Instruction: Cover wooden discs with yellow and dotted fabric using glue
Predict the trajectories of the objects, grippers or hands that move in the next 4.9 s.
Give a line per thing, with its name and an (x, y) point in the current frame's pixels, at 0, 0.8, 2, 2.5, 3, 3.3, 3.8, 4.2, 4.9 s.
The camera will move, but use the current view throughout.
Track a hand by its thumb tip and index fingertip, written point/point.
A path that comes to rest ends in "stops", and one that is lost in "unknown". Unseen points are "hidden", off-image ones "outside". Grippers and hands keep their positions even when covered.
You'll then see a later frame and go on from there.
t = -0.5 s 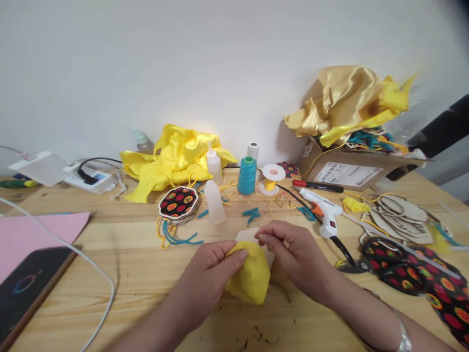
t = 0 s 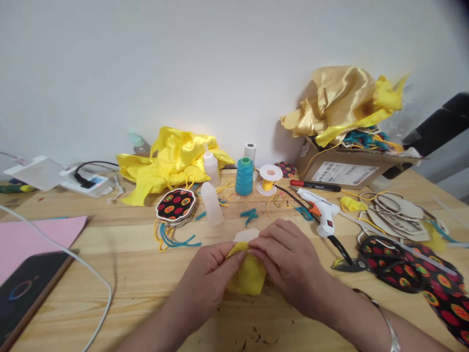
round yellow fabric piece: (247, 270) (246, 263) (239, 253) (236, 266) (229, 274) (233, 283) (233, 286) (228, 289) (232, 284)
left hand: (253, 251)/(262, 264) (249, 253)/(252, 280) (237, 232)/(246, 230) (239, 238)/(248, 236) (252, 258)/(256, 252) (246, 257)/(255, 262) (245, 255)/(250, 273) (240, 246)/(239, 272) (244, 255)/(249, 272)
right hand: (255, 248)/(252, 252) (255, 253)/(253, 260) (270, 233)/(251, 234) (255, 236)/(254, 249) (248, 252)/(256, 264) (249, 255)/(256, 266) (245, 265)/(255, 276) (249, 284)/(268, 299) (249, 274)/(264, 288)

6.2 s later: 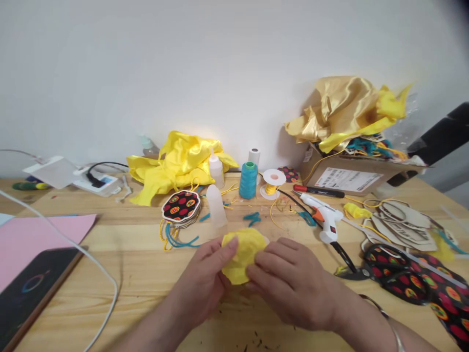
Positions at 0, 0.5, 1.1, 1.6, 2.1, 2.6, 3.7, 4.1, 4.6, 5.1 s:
round yellow fabric piece: (243, 254) (257, 272) (255, 253) (255, 247) (256, 248) (251, 243) (260, 249) (257, 246) (257, 254) (256, 254)
left hand: (240, 237)/(256, 240) (259, 260)/(270, 256) (247, 242)/(250, 240) (245, 241)/(243, 243) (244, 244)/(242, 250) (240, 236)/(239, 244) (241, 235)/(248, 246) (246, 245)/(243, 244) (244, 250)/(238, 262) (245, 252)/(236, 264)
right hand: (259, 280)/(255, 276) (256, 245)/(257, 246) (263, 230)/(262, 241) (266, 231)/(269, 237) (271, 232)/(270, 240) (270, 231)/(274, 245) (269, 231)/(271, 239) (269, 234)/(270, 237) (270, 240)/(271, 245) (271, 241)/(273, 246)

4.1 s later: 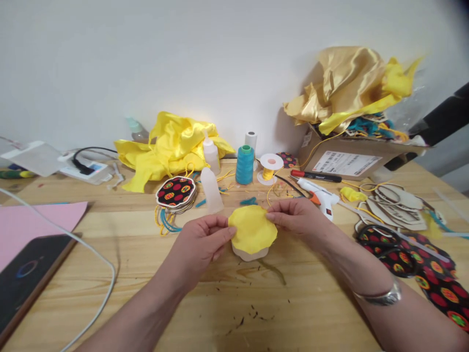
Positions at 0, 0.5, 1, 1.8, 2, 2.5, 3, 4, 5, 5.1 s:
round yellow fabric piece: (252, 229) (252, 236) (252, 237) (251, 238) (252, 238) (252, 238) (251, 239) (251, 242) stops
left hand: (241, 227)/(238, 227) (240, 233)/(234, 244) (241, 235)/(232, 247) (239, 236)/(231, 247) (238, 236)/(231, 245) (238, 234)/(231, 242) (237, 234)/(231, 242) (237, 236)/(233, 238) (243, 240)/(248, 240) (243, 241)/(248, 241)
right hand: (264, 216)/(265, 220) (266, 223)/(267, 228) (267, 224)/(269, 229) (268, 225)/(269, 229) (268, 226)/(268, 229) (266, 226)/(266, 228) (266, 226)/(267, 226) (265, 227)/(263, 232) (259, 229)/(250, 226) (260, 229)/(250, 226)

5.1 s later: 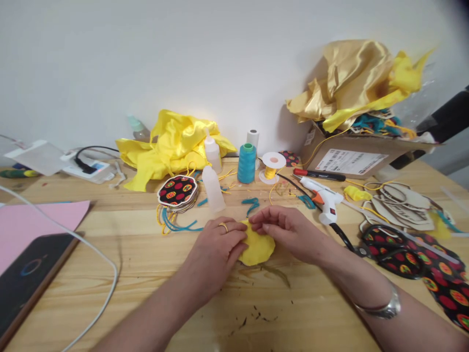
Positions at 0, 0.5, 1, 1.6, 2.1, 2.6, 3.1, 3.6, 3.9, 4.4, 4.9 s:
left hand: (245, 240)/(250, 240) (245, 241)/(251, 240) (244, 241)/(250, 240) (245, 245)/(248, 236) (248, 246)/(249, 235) (239, 233)/(243, 228) (233, 230)/(237, 233) (239, 247)/(242, 244) (237, 230)/(242, 228) (248, 250)/(249, 233) (253, 269)/(245, 209)
right hand: (262, 229)/(252, 225) (255, 227)/(247, 216) (270, 216)/(259, 205) (277, 227)/(259, 224) (282, 228)/(264, 229) (284, 232)/(267, 238) (285, 229)/(268, 234) (280, 238)/(257, 241) (277, 221)/(263, 221) (269, 226)/(259, 233) (262, 259)/(252, 220)

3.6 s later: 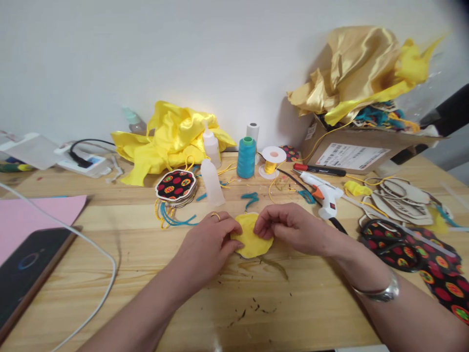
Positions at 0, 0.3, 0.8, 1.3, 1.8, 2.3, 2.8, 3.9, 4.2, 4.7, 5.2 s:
round yellow fabric piece: (252, 236) (252, 234) (252, 235) (251, 234) (252, 234) (256, 230) (262, 231) (261, 243) (262, 243) (265, 239) (255, 235)
scalloped wooden disc: hidden hidden hidden hidden hidden (256, 228) hidden (260, 240) (261, 240) (258, 236) (255, 232)
translucent plastic glue bottle: (213, 183) (213, 183) (213, 183) (213, 183) (213, 183) (213, 183) (213, 183) (228, 152) stops
left hand: (238, 241)/(241, 238) (236, 224)/(241, 223) (247, 244)/(248, 228) (252, 262)/(244, 203) (249, 253)/(242, 197) (252, 250)/(241, 192) (220, 209)/(198, 181) (227, 151)/(226, 154) (227, 152)/(223, 149) (225, 150)/(220, 145) (255, 232)/(260, 221)
right hand: (280, 232)/(257, 235) (277, 216)/(263, 215) (268, 220)/(259, 228) (261, 253)/(251, 214) (260, 219)/(257, 202) (259, 210)/(258, 217) (262, 209)/(268, 218) (260, 221)/(266, 231) (260, 219)/(265, 229) (265, 214)/(267, 225) (251, 211)/(259, 222)

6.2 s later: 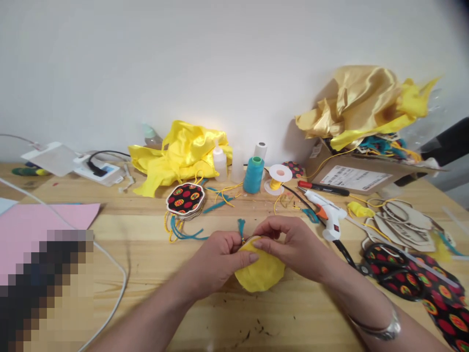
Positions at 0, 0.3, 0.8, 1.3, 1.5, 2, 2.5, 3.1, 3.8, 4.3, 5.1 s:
round yellow fabric piece: (259, 266) (260, 268) (254, 248) (254, 248) (254, 249) (257, 249) (257, 248) (253, 239) (255, 230) (254, 231) (252, 233)
left hand: (263, 256)/(264, 260) (262, 257)/(263, 265) (254, 237)/(258, 234) (251, 233)/(254, 228) (251, 232)/(255, 230) (258, 245)/(261, 237) (259, 243)/(262, 236) (252, 235)/(255, 228) (256, 246)/(257, 227) (259, 250)/(256, 227) (250, 233)/(253, 226)
right hand: (255, 241)/(255, 244) (255, 243)/(257, 249) (265, 222)/(264, 239) (262, 233)/(264, 241) (263, 232)/(266, 242) (267, 227)/(268, 241) (268, 225)/(268, 226) (262, 228)/(265, 238) (267, 219)/(269, 229) (266, 220)/(269, 231) (267, 220)/(270, 234)

